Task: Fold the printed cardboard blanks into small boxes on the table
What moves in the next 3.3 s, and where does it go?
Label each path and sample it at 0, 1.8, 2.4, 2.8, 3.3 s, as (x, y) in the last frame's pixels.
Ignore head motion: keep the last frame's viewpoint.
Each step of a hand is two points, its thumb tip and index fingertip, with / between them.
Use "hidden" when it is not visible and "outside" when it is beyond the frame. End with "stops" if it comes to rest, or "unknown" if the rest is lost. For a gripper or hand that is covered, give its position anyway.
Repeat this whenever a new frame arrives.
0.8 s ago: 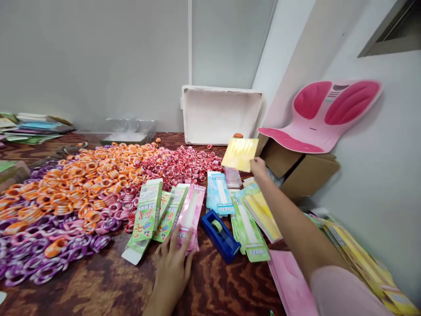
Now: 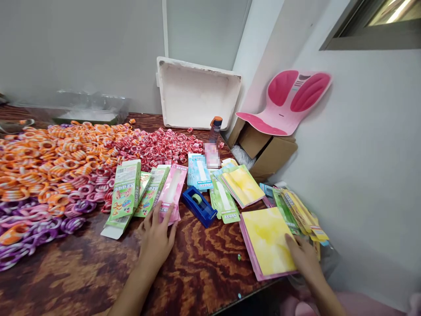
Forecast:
thin stack of yellow cards: (270, 239) (283, 228) (270, 211) (276, 203) (273, 207)
stack of pink cards: (251, 255) (245, 237) (226, 242) (216, 247) (177, 269)
left hand: (173, 220)/(172, 205) (237, 245)/(229, 236) (209, 241)/(210, 238) (193, 243)/(197, 242) (194, 268)/(201, 264)
right hand: (286, 233)/(287, 238) (279, 232)/(268, 227) (272, 221)/(267, 215) (276, 221)/(271, 216) (273, 226)/(268, 215)

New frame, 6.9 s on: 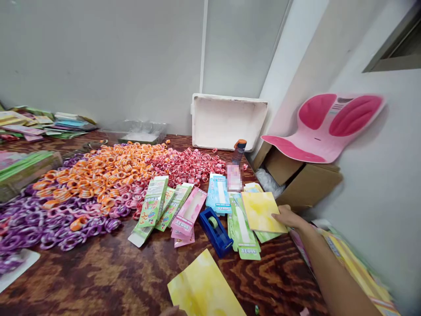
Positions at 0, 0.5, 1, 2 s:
yellow-topped stack of multicolored cards: (263, 212) (260, 214) (251, 215) (293, 231)
right hand: (265, 204)/(265, 205) (269, 215)/(272, 214) (260, 214)/(262, 211) (299, 238)/(292, 229)

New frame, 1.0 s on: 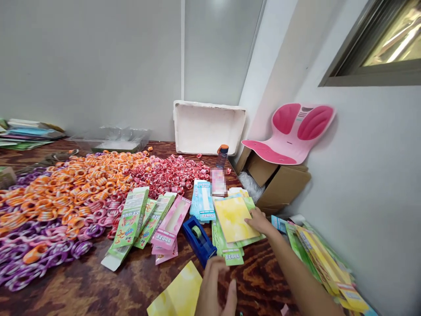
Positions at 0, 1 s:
yellow-topped stack of multicolored cards: (236, 219) (270, 232)
right hand: (244, 218)/(246, 214) (276, 239)/(271, 230)

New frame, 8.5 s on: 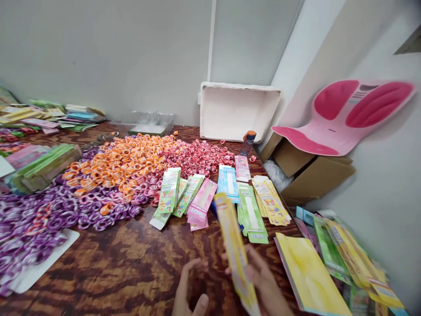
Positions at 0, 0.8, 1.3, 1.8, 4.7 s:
yellow printed box blank: (235, 250) (215, 265) (193, 304) (225, 293) (212, 301)
yellow printed box blank: hidden (198, 297) (200, 258) stops
left hand: (198, 295)/(196, 257) (157, 263)/(151, 256) (169, 253)/(191, 251) (176, 288)/(174, 251) (198, 290)/(208, 293)
right hand: (248, 261)/(239, 254) (214, 297)/(223, 289) outside/(220, 307) (266, 281)/(256, 261) unknown

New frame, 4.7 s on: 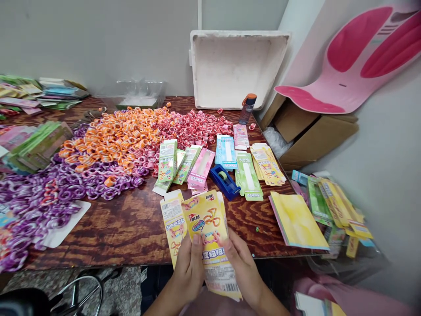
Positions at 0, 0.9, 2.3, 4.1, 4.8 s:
yellow printed box blank: (210, 241) (198, 227) (205, 283) (199, 291) (201, 295)
left hand: (197, 234)/(208, 237) (194, 229)/(197, 231) unknown

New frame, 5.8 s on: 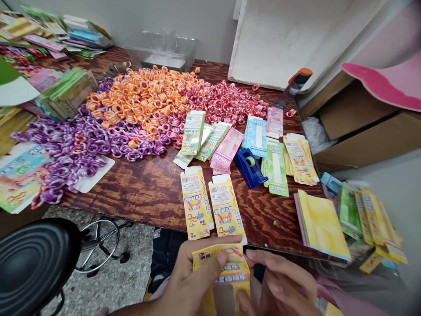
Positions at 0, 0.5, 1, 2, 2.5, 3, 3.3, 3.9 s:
yellow printed box blank: (222, 279) (222, 267) (223, 253) (220, 246) (215, 248) (225, 221) (233, 145) (228, 136)
yellow printed box blank: (197, 203) (197, 203) (197, 203) (197, 203) (197, 203) (197, 203) (195, 198) (202, 232)
left hand: (226, 253)/(232, 239) (235, 253)/(243, 242) (228, 255)/(248, 234) (222, 246)/(241, 225) (217, 243)/(233, 224) (192, 211)/(188, 201) (214, 236)/(205, 205) unknown
right hand: (244, 280)/(255, 266) (249, 271)/(252, 257) (236, 258)/(225, 240) unknown

